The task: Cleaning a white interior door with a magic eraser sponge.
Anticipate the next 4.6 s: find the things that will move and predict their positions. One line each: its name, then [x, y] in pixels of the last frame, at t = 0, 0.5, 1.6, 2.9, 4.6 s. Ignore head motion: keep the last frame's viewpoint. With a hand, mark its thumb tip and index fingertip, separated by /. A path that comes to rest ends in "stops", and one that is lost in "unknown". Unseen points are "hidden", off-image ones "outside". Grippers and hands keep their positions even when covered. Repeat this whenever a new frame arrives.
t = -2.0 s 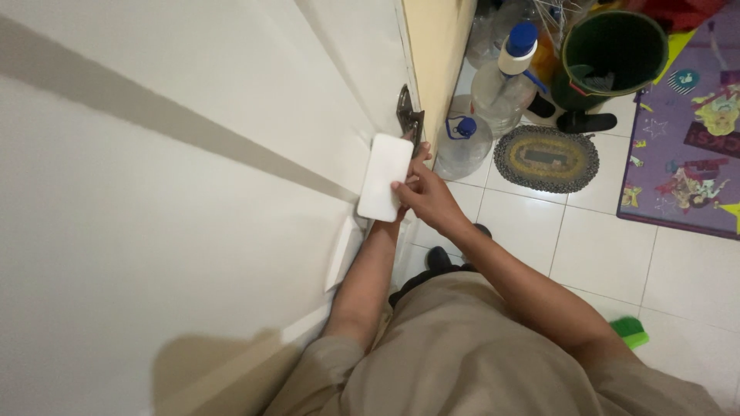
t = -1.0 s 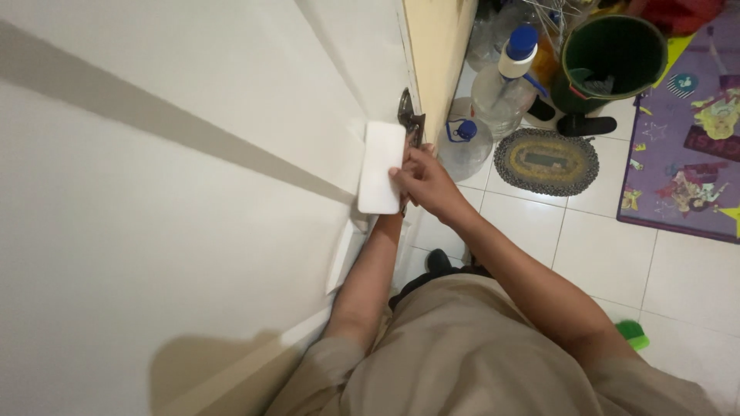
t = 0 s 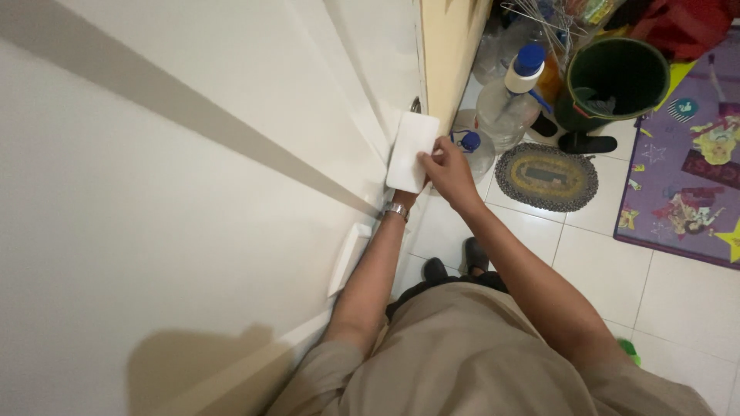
white rectangular magic eraser sponge: [413, 151] [411, 147] [427, 111] [457, 181] hidden
left hand: [426, 160]/[424, 144] [430, 160]/[424, 140] [443, 142]/[436, 135] [493, 214]/[471, 210] [564, 236]/[541, 238]
right hand: [420, 154]/[425, 153] [419, 147]/[422, 147] [452, 121]/[454, 110] [476, 171]/[467, 176] unknown

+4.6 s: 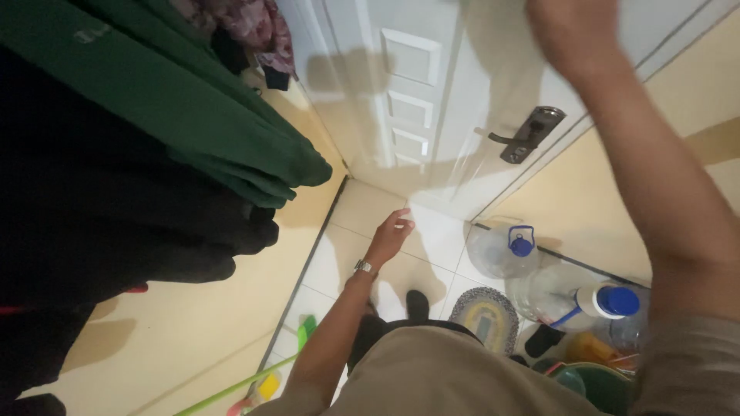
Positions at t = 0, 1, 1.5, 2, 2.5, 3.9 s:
white rectangular magic eraser sponge: hidden outside [397, 61] [403, 38] [425, 63] outside
left hand: [413, 226]/[409, 212] [401, 2]/[407, 12] [379, 62]/[385, 71] [383, 42]/[392, 56] [401, 77]/[412, 91] [445, 121]/[450, 117]

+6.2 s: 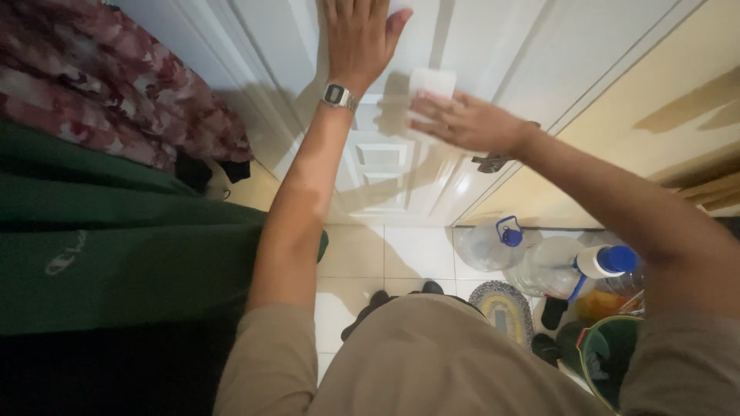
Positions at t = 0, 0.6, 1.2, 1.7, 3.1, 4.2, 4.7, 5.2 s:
white rectangular magic eraser sponge: [430, 99] [483, 33] [468, 73] [462, 94] [466, 69] [458, 33] [445, 98] outside
left hand: [407, 14]/outside [409, 91]/[397, 48] [413, 101]/[400, 59] [413, 100]/[402, 57] [416, 101]/[403, 60] [402, 92]/[389, 51] [406, 86]/[391, 45] [410, 76]/[394, 37]
right hand: [449, 129]/[410, 121] [471, 92]/[443, 62] [473, 99]/[442, 85] [474, 121]/[445, 105] [474, 102]/[445, 78] [450, 76]/[427, 41] [454, 125]/[428, 102] [488, 42]/outside

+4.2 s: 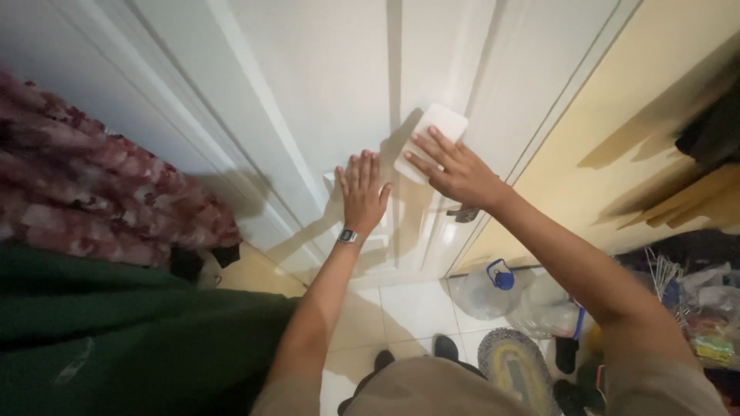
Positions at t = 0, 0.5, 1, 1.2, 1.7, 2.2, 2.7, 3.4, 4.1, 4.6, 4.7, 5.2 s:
white rectangular magic eraser sponge: [431, 143] [429, 191] [466, 108] [468, 103] [433, 170] [458, 103] [425, 168] [417, 208] [467, 99] [428, 192] [432, 176] [475, 113]
left hand: [390, 185]/[374, 154] [393, 179]/[375, 150] [395, 172]/[377, 146] [395, 162]/[374, 134] [392, 160]/[375, 132] [391, 163]/[376, 136] [391, 163]/[376, 136] [393, 159]/[375, 131] stops
right hand: [430, 175]/[406, 155] [442, 212]/[415, 197] [458, 148]/[442, 122] [462, 135]/[441, 114] [446, 190]/[416, 181] [453, 137]/[434, 111] [436, 193]/[407, 181] [432, 226]/[404, 216] [455, 128]/[437, 109] [441, 209]/[411, 200] [443, 197]/[414, 187] [470, 141]/[451, 124]

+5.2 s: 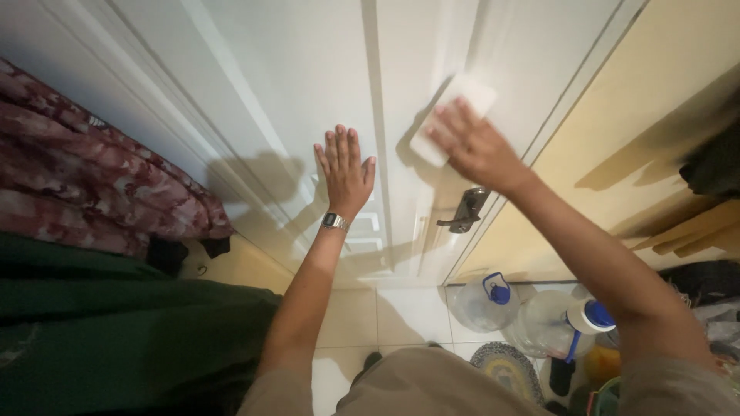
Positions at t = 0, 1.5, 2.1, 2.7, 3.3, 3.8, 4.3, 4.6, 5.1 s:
white rectangular magic eraser sponge: [453, 119] [412, 198] [444, 153] [464, 157] [436, 207] [459, 168] [480, 202] [489, 192] [495, 188]
left hand: [372, 158]/[351, 129] [376, 162]/[358, 133] [375, 164]/[356, 136] [389, 169]/[370, 141] [380, 175]/[378, 148] [397, 197]/[395, 167] [428, 187]/[418, 159] [438, 187]/[419, 158] [435, 188]/[416, 159]
right hand: [448, 146]/[427, 128] [428, 219]/[394, 206] [443, 179]/[425, 152] [467, 183]/[443, 167] [446, 228]/[420, 212] [459, 206]/[437, 172] [487, 225]/[464, 207] [499, 217]/[473, 199] [499, 213]/[477, 191]

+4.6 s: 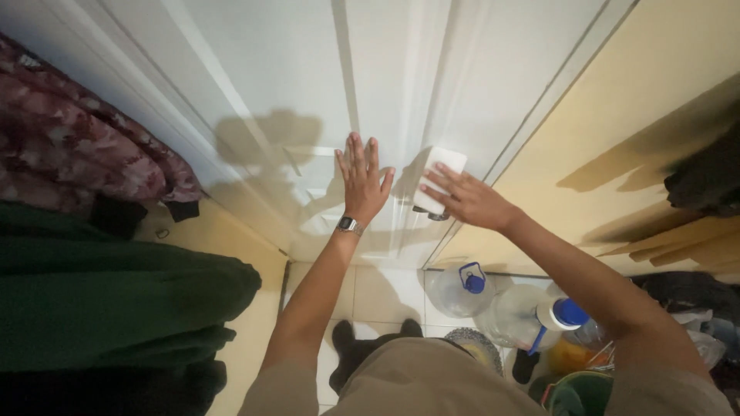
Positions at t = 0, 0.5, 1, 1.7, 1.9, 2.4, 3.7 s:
white rectangular magic eraser sponge: [439, 179] [446, 176] [443, 176] [473, 187] [468, 178] [405, 161] [386, 194]
left hand: [392, 169]/[372, 138] [389, 170]/[369, 138] [378, 192]/[369, 157] [425, 200]/[432, 173] [439, 192]/[430, 175] [379, 162]/[383, 160] [365, 195]/[368, 207]
right hand: [448, 206]/[422, 185] [449, 202]/[427, 178] [439, 204]/[423, 175] [457, 211]/[461, 180] [451, 203]/[463, 169] [427, 180]/[448, 154] [402, 192]/[401, 207]

